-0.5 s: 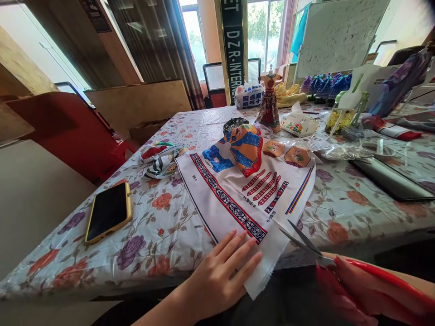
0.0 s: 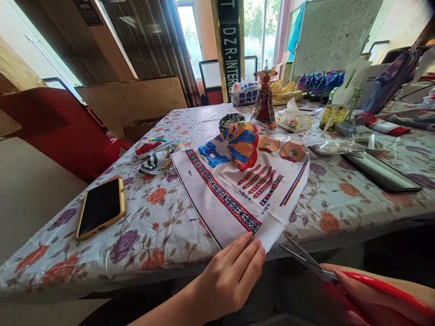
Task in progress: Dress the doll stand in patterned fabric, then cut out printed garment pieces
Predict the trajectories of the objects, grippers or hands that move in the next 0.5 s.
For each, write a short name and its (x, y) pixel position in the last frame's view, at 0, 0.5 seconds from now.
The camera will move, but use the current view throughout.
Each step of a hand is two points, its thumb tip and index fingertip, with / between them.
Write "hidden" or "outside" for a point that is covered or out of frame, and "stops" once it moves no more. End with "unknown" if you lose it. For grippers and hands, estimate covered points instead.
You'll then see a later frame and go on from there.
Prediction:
left hand: (260, 265)/(266, 253) (260, 275)/(268, 258)

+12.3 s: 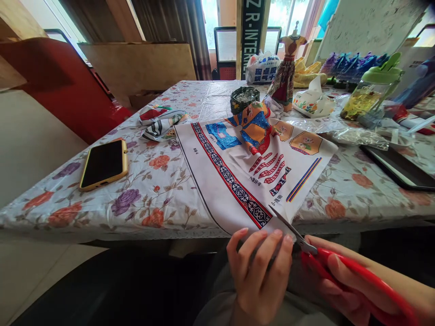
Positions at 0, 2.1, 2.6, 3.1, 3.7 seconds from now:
left hand: (283, 245)/(292, 244) (288, 253)/(296, 249) (287, 253)/(297, 250) (280, 246)/(290, 246) (279, 246)/(288, 242)

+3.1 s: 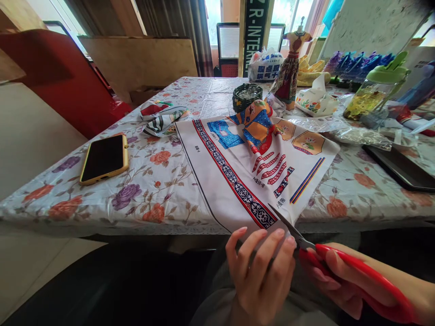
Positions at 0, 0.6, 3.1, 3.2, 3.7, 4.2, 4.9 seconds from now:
left hand: (282, 244)/(292, 243) (280, 243)/(290, 239) (290, 253)/(298, 246) (290, 253)/(298, 246) (293, 255)/(300, 248) stops
right hand: (322, 253)/(323, 285) (319, 256)/(327, 290) (316, 255)/(327, 295) (314, 249)/(326, 292) (321, 247)/(328, 302) (319, 251)/(328, 302) (319, 255)/(324, 297)

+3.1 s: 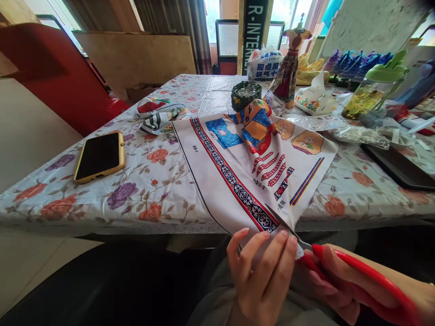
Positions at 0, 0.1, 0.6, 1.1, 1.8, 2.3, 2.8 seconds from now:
left hand: (288, 251)/(296, 245) (288, 251)/(296, 245) (292, 253)/(299, 247) (293, 254)/(301, 248) (292, 253)/(301, 249) (293, 253)/(300, 250) (275, 258)/(255, 250)
right hand: (314, 254)/(325, 293) (312, 248)/(324, 290) (319, 246)/(326, 300) (317, 249)/(326, 300) (317, 254)/(322, 296) stops

